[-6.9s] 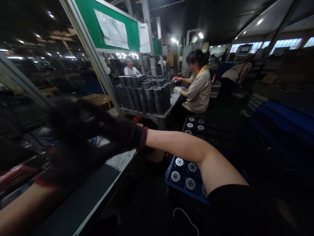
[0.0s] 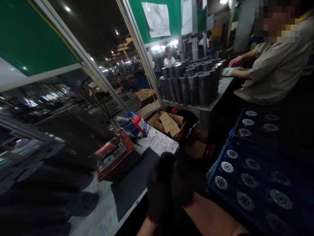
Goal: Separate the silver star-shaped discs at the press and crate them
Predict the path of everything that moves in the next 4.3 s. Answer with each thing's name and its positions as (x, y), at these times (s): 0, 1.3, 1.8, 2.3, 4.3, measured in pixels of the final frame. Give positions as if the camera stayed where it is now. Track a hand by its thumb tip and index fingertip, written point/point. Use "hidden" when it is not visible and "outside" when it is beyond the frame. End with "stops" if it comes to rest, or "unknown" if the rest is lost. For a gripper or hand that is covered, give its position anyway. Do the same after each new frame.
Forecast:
silver star-patterned disc: (86, 201) (86, 201) (86, 201) (86, 201) (131, 185)

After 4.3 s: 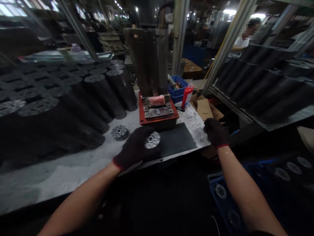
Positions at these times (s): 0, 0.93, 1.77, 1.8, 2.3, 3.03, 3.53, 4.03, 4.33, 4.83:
silver star-patterned disc: (152, 140) (171, 142) (172, 141) (172, 141) (171, 140) (171, 142) (170, 139) (170, 139) (171, 140) (169, 139)
left hand: (158, 146)/(153, 130) (170, 152)/(169, 133) (170, 147)/(166, 132) (170, 147)/(166, 132) (173, 144)/(166, 141) (169, 146)/(167, 131) (169, 149)/(168, 131) (169, 145)/(168, 136) (169, 148)/(168, 130) (168, 145)/(167, 130)
right hand: (204, 124)/(203, 124) (162, 117)/(163, 120) (158, 125)/(157, 114) (156, 122)/(155, 110) (169, 134)/(169, 141) (154, 117)/(155, 113) (174, 134)/(174, 135) (166, 134)/(165, 135) (154, 119)/(154, 110) unknown

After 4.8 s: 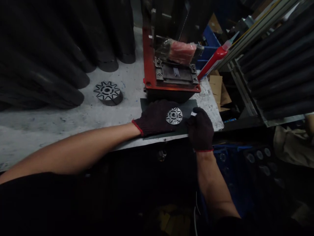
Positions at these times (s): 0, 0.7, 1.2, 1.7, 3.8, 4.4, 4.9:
small silver rectangular magnet: (176, 72) (176, 72) (187, 111) hidden hidden hidden hidden
small silver rectangular magnet: hidden hidden hidden hidden (178, 74) (178, 74) (191, 99)

